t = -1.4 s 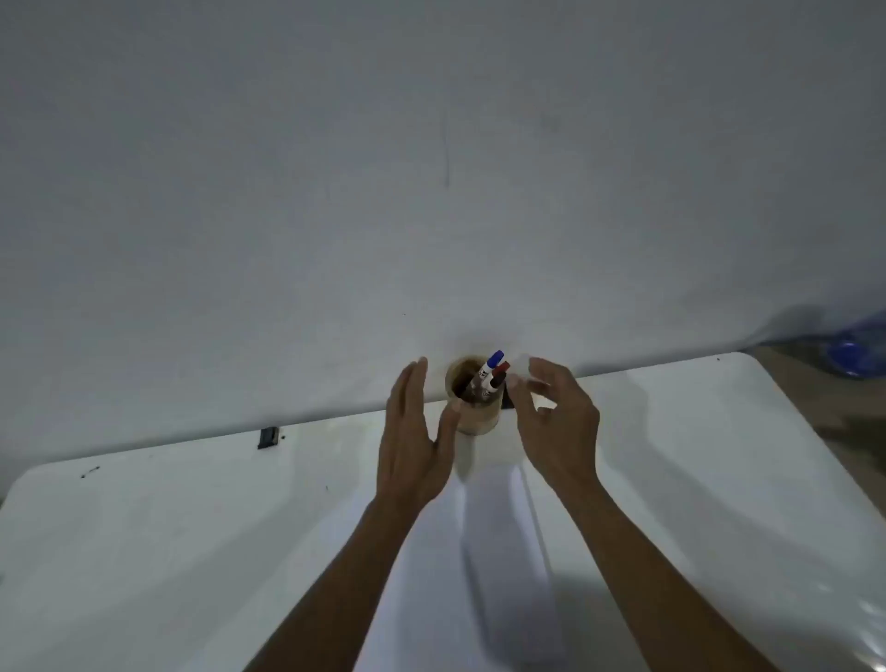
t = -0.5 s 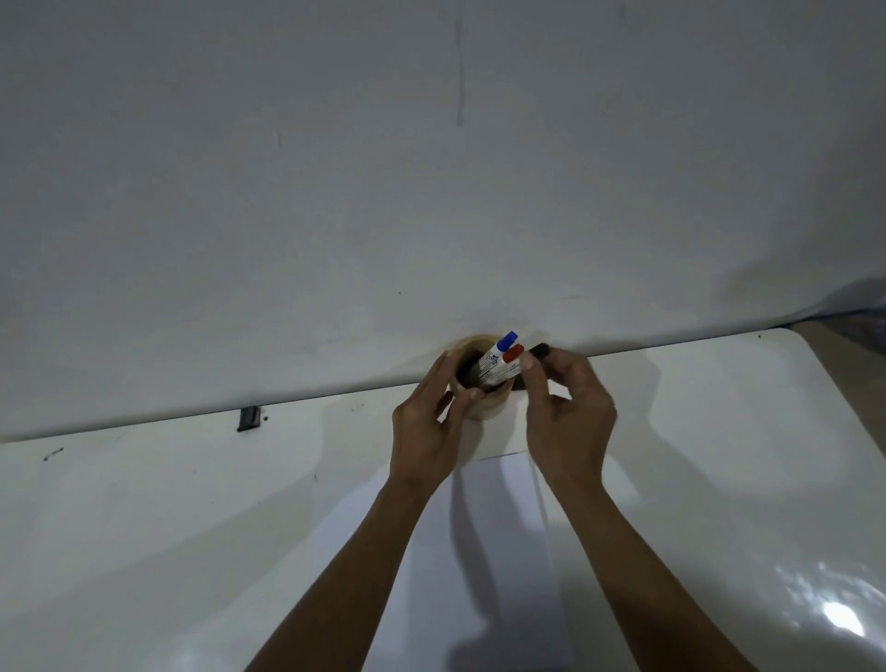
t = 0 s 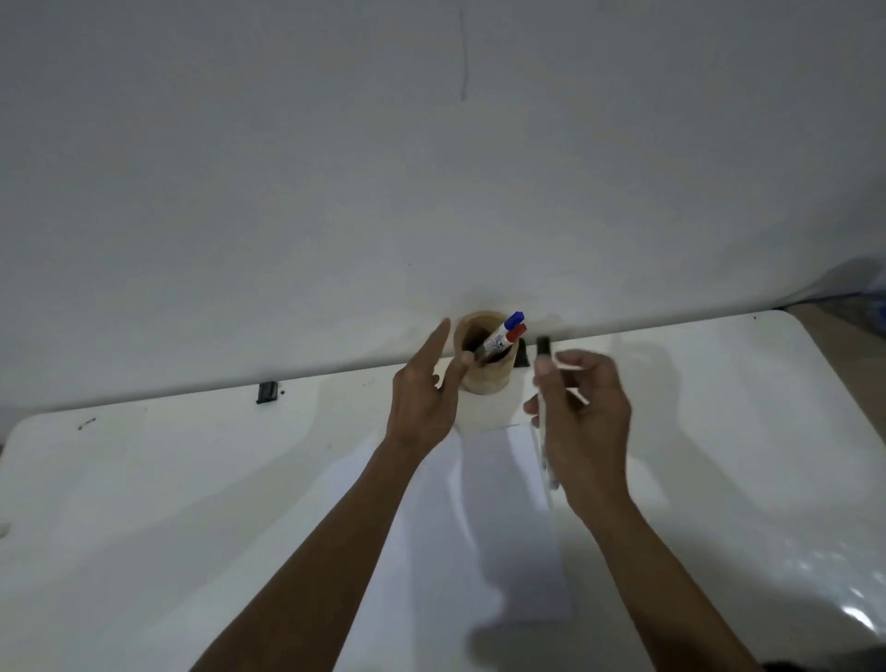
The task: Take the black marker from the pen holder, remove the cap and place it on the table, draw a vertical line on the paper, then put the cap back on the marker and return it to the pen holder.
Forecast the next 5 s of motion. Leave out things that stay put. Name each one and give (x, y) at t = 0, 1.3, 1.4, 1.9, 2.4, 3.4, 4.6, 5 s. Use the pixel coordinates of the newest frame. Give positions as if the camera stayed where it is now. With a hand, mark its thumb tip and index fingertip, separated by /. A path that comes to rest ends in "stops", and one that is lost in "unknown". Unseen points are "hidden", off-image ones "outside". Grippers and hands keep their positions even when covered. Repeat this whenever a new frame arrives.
black marker: (545, 413) (288, 590) (324, 545) (377, 478) (392, 466) (372, 454) stops
black marker cap: (543, 345) (239, 607) (228, 578) (245, 449) (254, 453) stops
left hand: (463, 352)/(450, 318) (229, 611)/(232, 626) (223, 583)/(223, 597) (246, 455)/(246, 453) (240, 464)/(206, 453) (336, 539)/(325, 484) stops
right hand: (544, 361)/(554, 361) (287, 571)/(282, 575) (323, 523)/(314, 527) (365, 470)/(366, 476) (362, 476)/(380, 469) (341, 457)/(351, 458) (342, 464)/(354, 465) (340, 465)/(351, 466)

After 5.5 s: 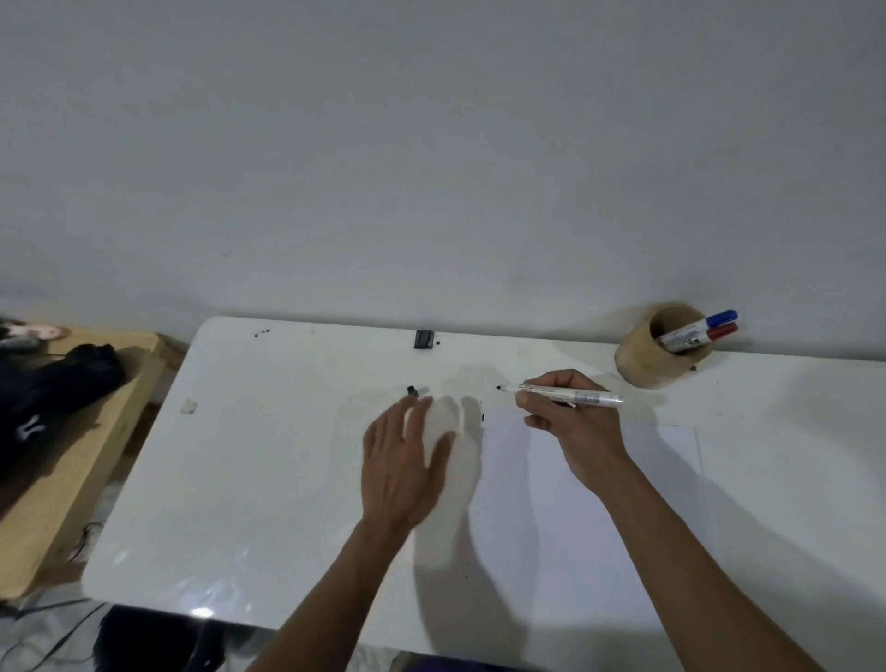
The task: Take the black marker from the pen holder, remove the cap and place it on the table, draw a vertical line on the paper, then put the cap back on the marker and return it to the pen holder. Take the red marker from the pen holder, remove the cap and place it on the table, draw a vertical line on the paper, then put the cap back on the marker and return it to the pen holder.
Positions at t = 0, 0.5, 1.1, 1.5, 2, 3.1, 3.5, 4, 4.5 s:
black marker: (562, 395) (560, 414) (509, 444) (502, 483) (542, 486) (742, 301) (689, 324) stops
black marker cap: (413, 392) (412, 394) (400, 466) (412, 503) (457, 482) (804, 273) (728, 300) (721, 318) (721, 318)
red marker: (696, 341) (696, 341) (696, 341) (696, 341) (696, 341) (696, 341) (696, 341) (695, 343) (735, 333)
left hand: (446, 433)/(425, 401) (404, 389)/(402, 396) (396, 472)/(399, 465) (408, 511)/(416, 504) (454, 479)/(465, 479) (718, 367)/(718, 313) (705, 356)/(720, 294) (697, 356)/(702, 302) (691, 359)/(712, 306)
right hand: (519, 399)/(537, 391) (527, 416)/(543, 408) (485, 451)/(478, 450) (467, 497)/(462, 491) (571, 507)/(579, 504) (776, 283)/(827, 262) (728, 297)/(737, 297) (722, 328)/(743, 330) (793, 305)/(787, 316)

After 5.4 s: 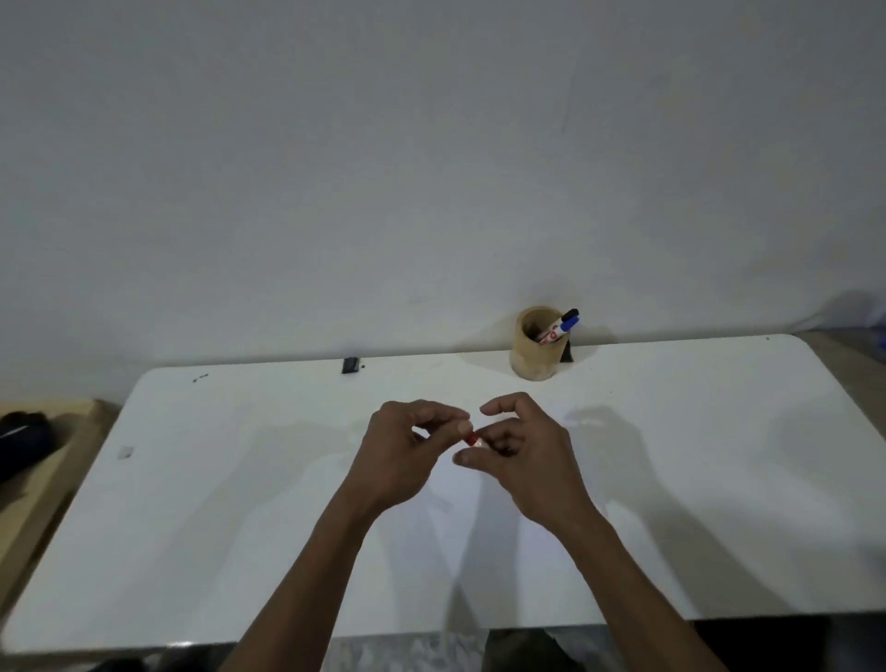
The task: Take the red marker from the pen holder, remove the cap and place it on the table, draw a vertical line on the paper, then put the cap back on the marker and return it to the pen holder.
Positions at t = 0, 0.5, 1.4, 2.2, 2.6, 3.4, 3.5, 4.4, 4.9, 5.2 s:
red marker: (479, 443) (442, 527) (481, 487) (489, 407) (495, 415) (453, 412) stops
red marker cap: (471, 438) (366, 536) (382, 523) (358, 402) stops
left hand: (464, 421)/(469, 423) (365, 540)/(373, 526) (377, 524)/(375, 542) (355, 405)/(352, 408) (361, 406)/(342, 396) (408, 476)/(399, 437) stops
right hand: (455, 459)/(481, 417) (443, 542)/(462, 509) (448, 491)/(438, 493) (464, 406)/(460, 409) (466, 416)/(467, 417) (419, 412)/(431, 415) (420, 414)/(431, 417) stops

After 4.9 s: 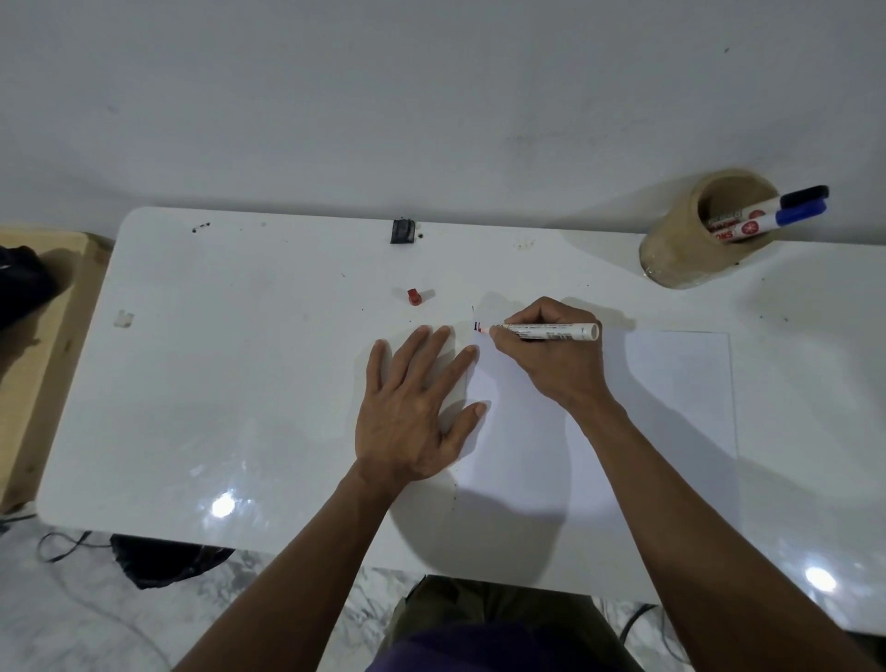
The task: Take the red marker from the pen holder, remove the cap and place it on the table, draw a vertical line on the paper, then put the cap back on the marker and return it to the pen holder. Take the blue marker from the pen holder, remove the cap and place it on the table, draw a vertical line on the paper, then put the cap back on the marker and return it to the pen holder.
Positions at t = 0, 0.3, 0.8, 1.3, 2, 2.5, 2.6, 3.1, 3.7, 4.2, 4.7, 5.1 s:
red marker: (541, 331) (541, 330) (588, 306) (594, 349) (586, 544) (563, 569) (562, 573) (617, 488) outside (776, 184) (743, 201) (743, 201)
red marker cap: (414, 296) (414, 296) (414, 296) (413, 306) (423, 570) (429, 601) (429, 622) (602, 458) outside (859, 147) (791, 174) (791, 174)
left hand: (476, 401)/(464, 345) (477, 401)/(465, 347) (437, 341)/(416, 312) (410, 307)/(409, 315) (425, 577)/(436, 578) (428, 612)/(442, 609) (429, 607)/(442, 604) (624, 503)/(626, 499) (766, 256)/(714, 185) (797, 238)/(876, 141) (774, 236)/(824, 152) (768, 240)/(801, 151)
right hand: (495, 330)/(513, 336) (496, 330)/(513, 338) (533, 312)/(554, 304) (551, 352)/(561, 335) (527, 592)/(517, 582) (500, 650)/(501, 619) outside/(525, 601) (613, 568)/(641, 540) outside (844, 147)/(884, 130) (840, 163)/(840, 159) (782, 209)/(793, 228)

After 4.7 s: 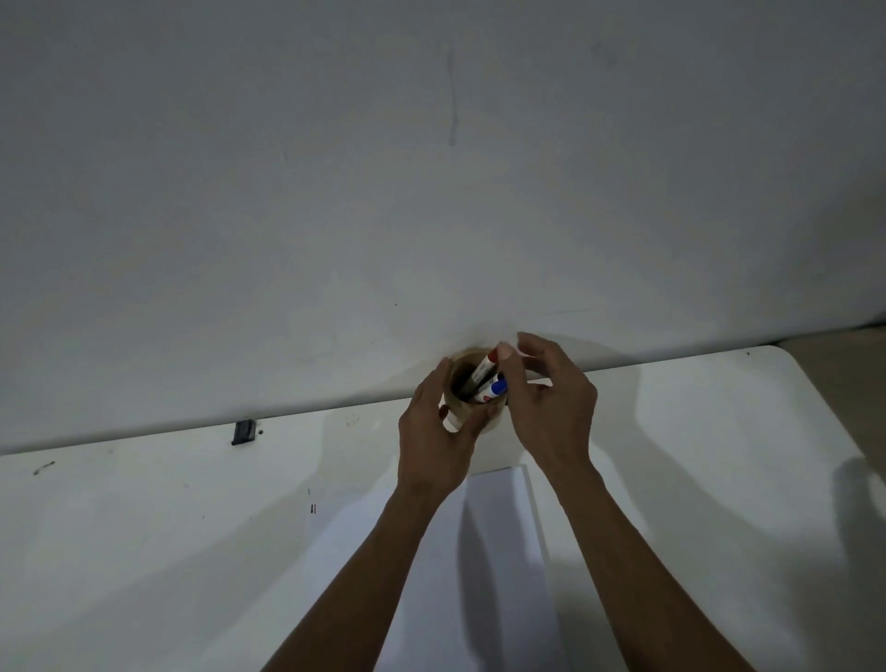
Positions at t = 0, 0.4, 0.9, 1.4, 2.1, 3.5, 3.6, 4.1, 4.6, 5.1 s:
blue marker: (486, 395) (489, 392) (574, 353) (500, 465) outside (384, 508) (385, 512) (367, 503) stops
blue marker cap: (500, 387) (510, 381) (638, 326) (490, 446) outside (238, 507) stops
left hand: (492, 401)/(476, 354) (490, 404)/(471, 351) (485, 410)/(463, 360) (417, 444)/(405, 412) outside (240, 512)/(234, 500) (227, 523)/(198, 505) (310, 601)/(298, 543) stops
right hand: (507, 349)/(516, 341) (494, 380)/(510, 389) (623, 314)/(624, 330) (463, 474)/(500, 449) outside (346, 514)/(357, 508) (341, 527)/(359, 516) (324, 513)/(334, 507) (330, 504)/(343, 508) (330, 504)/(344, 509)

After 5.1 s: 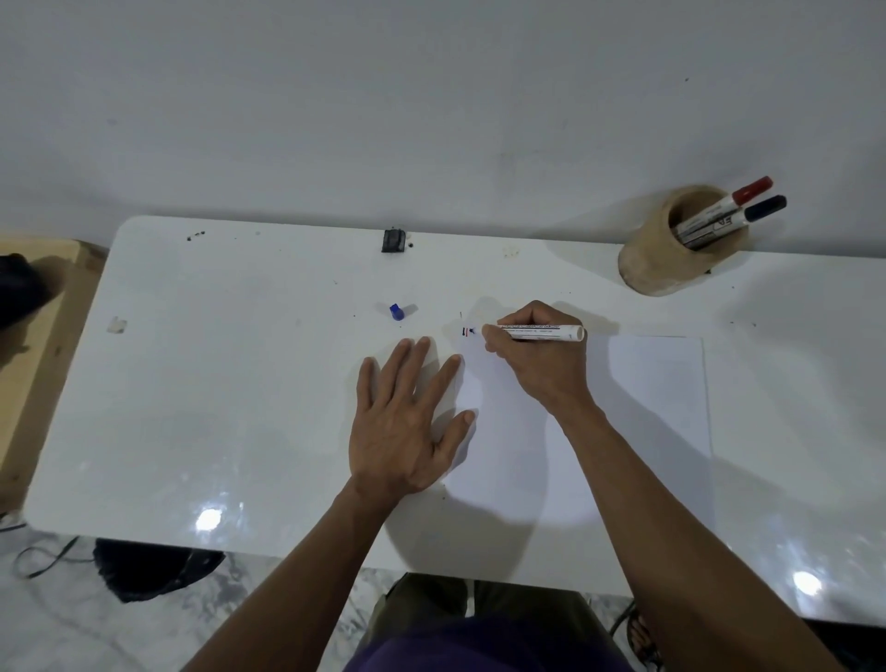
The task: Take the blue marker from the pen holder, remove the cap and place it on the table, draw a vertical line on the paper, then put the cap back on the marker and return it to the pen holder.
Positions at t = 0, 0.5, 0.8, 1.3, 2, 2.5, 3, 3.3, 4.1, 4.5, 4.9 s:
blue marker: (530, 333) (530, 334) (536, 325) (566, 323) (551, 326) (498, 474) (505, 531) (515, 542) (835, 292) (866, 157) (756, 184)
blue marker cap: (396, 312) (396, 312) (396, 312) (396, 312) (395, 350) (370, 481) (394, 526) (405, 526) outside outside (812, 149)
left hand: (464, 409)/(447, 355) (464, 411)/(447, 356) (464, 411)/(448, 358) (401, 309)/(384, 281) (396, 356)/(405, 354) (370, 485)/(379, 482) (396, 529)/(408, 528) (410, 512)/(422, 510) (710, 302)/(674, 251) (735, 263)/(676, 193) (730, 255)/(756, 174)
right hand: (489, 329)/(503, 337) (488, 334)/(503, 340) (494, 325)/(510, 326) (520, 324)/(534, 310) (535, 316)/(526, 316) (454, 467)/(449, 458) (463, 536)/(459, 519) (575, 572)/(594, 549) (796, 303)/outside (883, 140)/outside (781, 163)/(831, 129)

